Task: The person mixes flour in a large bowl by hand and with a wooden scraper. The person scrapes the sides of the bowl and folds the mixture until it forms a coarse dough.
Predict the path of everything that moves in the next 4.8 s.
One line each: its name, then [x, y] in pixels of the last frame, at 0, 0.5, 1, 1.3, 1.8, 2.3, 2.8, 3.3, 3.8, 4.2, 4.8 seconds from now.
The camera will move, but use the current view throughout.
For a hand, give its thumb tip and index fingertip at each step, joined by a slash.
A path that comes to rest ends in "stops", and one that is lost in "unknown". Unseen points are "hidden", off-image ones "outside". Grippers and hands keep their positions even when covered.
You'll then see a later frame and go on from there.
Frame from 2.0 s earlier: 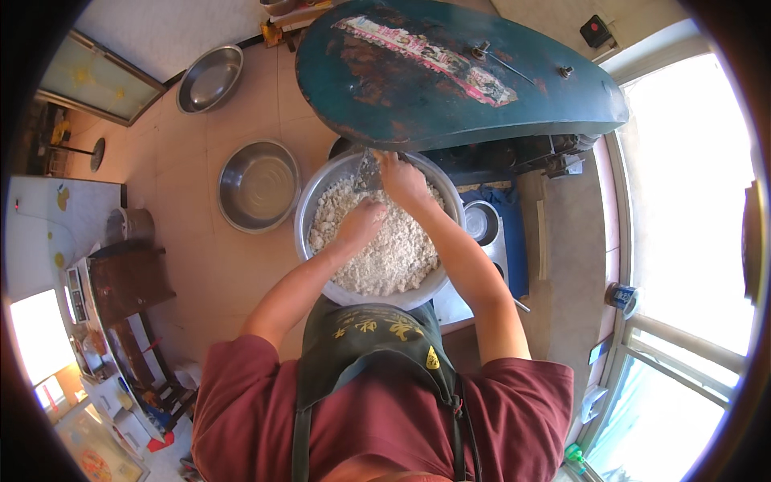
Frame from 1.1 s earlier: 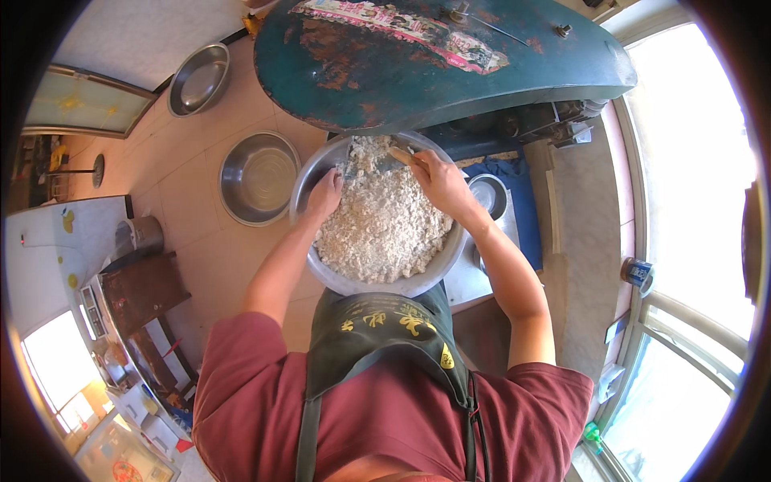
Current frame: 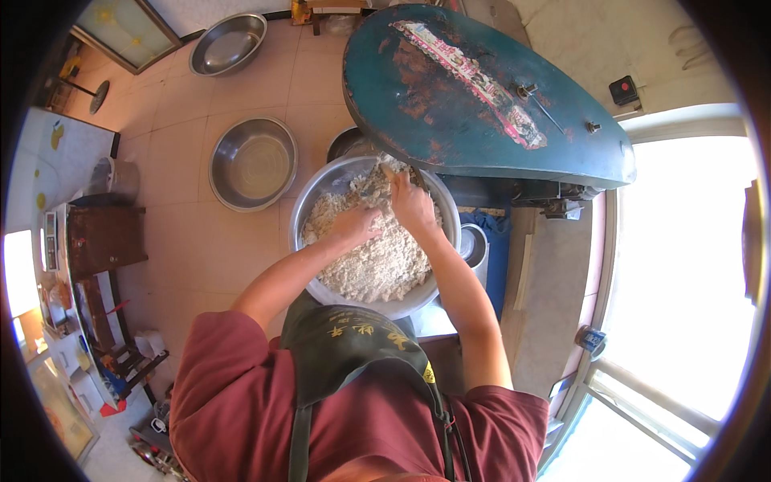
wooden-handled scraper: [389, 174] [399, 179] [382, 188] [385, 174] [407, 171] [395, 177] [406, 176] [391, 173] [407, 168] [395, 170] [401, 166]
left hand: [377, 232]/[377, 212] [367, 229]/[372, 218] [376, 223]/[373, 221] [379, 231]/[376, 224] [396, 189]/[401, 176] [375, 219]/[382, 205] [404, 201]/[404, 186] [378, 233]/[380, 211] [373, 220]/[386, 214] [380, 228]/[389, 216] [392, 205]/[396, 188]
right hand: [396, 188]/[405, 184] [405, 193]/[404, 172] [389, 200]/[395, 194] [388, 184]/[398, 177] [414, 178]/[416, 168] [407, 185]/[410, 179] [411, 187]/[416, 178] [394, 182]/[398, 170] [408, 174]/[414, 164] [396, 183]/[401, 169] [405, 176]/[410, 167]

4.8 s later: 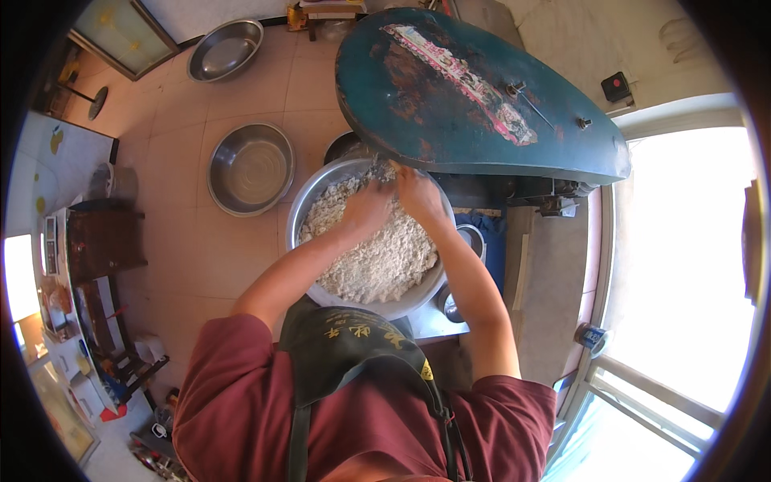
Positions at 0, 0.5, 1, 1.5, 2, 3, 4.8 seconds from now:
wooden-handled scraper: [396, 169] [394, 171] [418, 189] [396, 186] [394, 168] [397, 174] [392, 178]
left hand: [388, 207]/[392, 191] [383, 220]/[393, 208] [424, 221]/[427, 212] [392, 223]/[391, 212] [393, 232]/[402, 226] [406, 246]/[413, 236] [349, 188]/[339, 205]
right hand: [401, 178]/[406, 169] [399, 181]/[401, 173] [429, 201]/[433, 191] [401, 194]/[407, 191] [400, 180]/[403, 174] [400, 191]/[399, 176] [396, 193]/[401, 187]

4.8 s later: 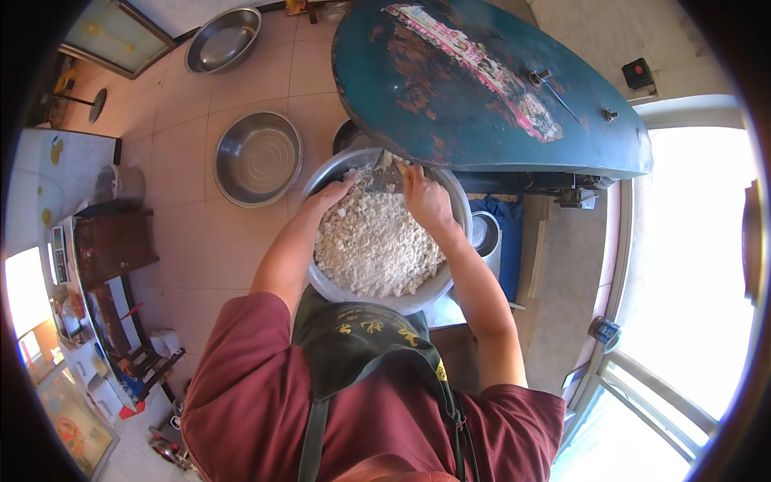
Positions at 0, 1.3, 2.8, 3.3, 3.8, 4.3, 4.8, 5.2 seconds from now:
left hand: [359, 177]/[350, 193] [383, 222]/[398, 209] [406, 191]/[403, 177] [385, 207]/[395, 186] [331, 199]/[328, 206] [364, 190]/[356, 204] [391, 245]/[385, 208] [387, 226]/[398, 207]
right hand: [408, 185]/[414, 179] [402, 176]/[406, 163] [426, 177]/[428, 166] [416, 175]/[417, 163] [424, 191]/[429, 180] [412, 183]/[416, 173] [402, 183]/[406, 176] [398, 170]/[404, 160]

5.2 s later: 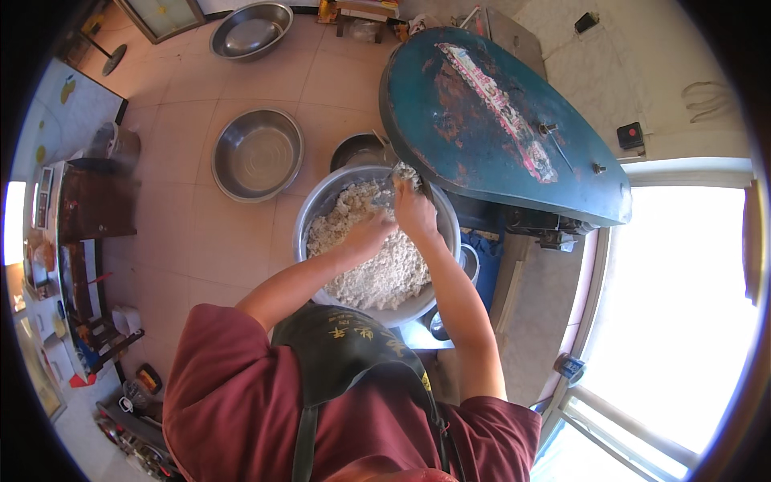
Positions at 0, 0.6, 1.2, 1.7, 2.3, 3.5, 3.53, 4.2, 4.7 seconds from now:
wooden-handled scraper: [399, 183] [404, 196] [415, 184] [409, 190] [419, 193] [403, 190] [403, 197] [409, 182] [399, 182]
left hand: [380, 241]/[394, 225] [382, 241]/[378, 235] [379, 239]/[380, 231] [396, 225]/[394, 219] [385, 215]/[398, 198] [391, 239]/[383, 219] [390, 241]/[384, 217] [375, 236]/[389, 221] [387, 239]/[402, 227]
right hand: [401, 190]/[408, 182] [404, 203]/[409, 196] [409, 194]/[414, 179] [413, 199]/[419, 187] [421, 202]/[425, 194] [403, 210]/[408, 197] [405, 215]/[409, 199] [408, 196]/[416, 193] [400, 189]/[409, 182]

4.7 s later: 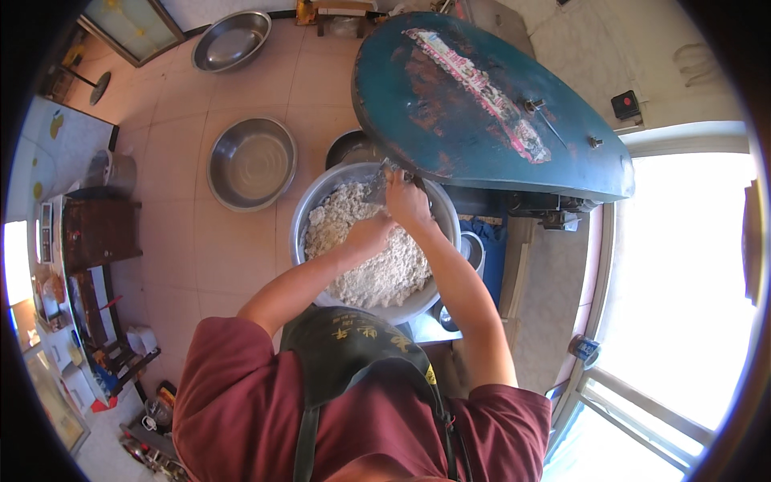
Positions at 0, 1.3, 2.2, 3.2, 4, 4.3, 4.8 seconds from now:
wooden-handled scraper: [390, 176] [392, 184] [393, 189] [400, 187] [420, 184] [443, 207] [437, 229]
left hand: [385, 235]/[399, 221] [331, 222]/[317, 206] [374, 249]/[373, 218] [369, 241]/[377, 224] [402, 197]/[402, 177] [395, 224]/[401, 212] [416, 236]/[414, 231]
right hand: [392, 183]/[401, 175] [400, 195]/[407, 191] [395, 198]/[402, 189] [402, 198]/[411, 188] [423, 192]/[431, 177] [452, 227]/[457, 220] [432, 249]/[441, 244]

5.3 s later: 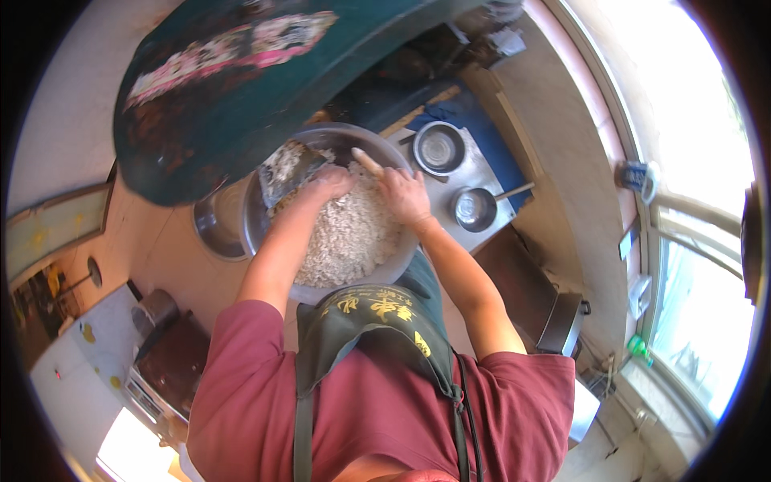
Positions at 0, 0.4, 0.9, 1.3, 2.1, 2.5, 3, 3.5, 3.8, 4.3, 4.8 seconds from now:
wooden-handled scraper: [369, 163] [376, 167] [292, 159] [290, 160] [291, 147] [295, 146] [306, 151] [290, 157] [289, 153] [375, 163] [403, 179]
large metal mixing bowl: [331, 214] [331, 214] [331, 214] [331, 214] [331, 214] [331, 214] [331, 214] [331, 214] [344, 210] [345, 213] [351, 208]
left hand: [356, 178]/[342, 181] [345, 224]/[332, 200] [324, 224]/[319, 199] [319, 224]/[317, 201] [318, 215]/[320, 202] [326, 206]/[322, 199] [300, 173]/[283, 153] [298, 216]/[283, 195] [301, 259]/[292, 258] [286, 237]/[302, 236] [306, 191]/[319, 191]
right hand: [381, 187]/[387, 173] [387, 187]/[389, 172] [297, 168]/[293, 154] [296, 166]/[296, 151] [298, 160]/[304, 147] [307, 157]/[292, 140] [312, 152]/[314, 141] [299, 164]/[300, 151] [301, 159]/[307, 149] [393, 168]/[388, 159] [414, 193]/[413, 190]

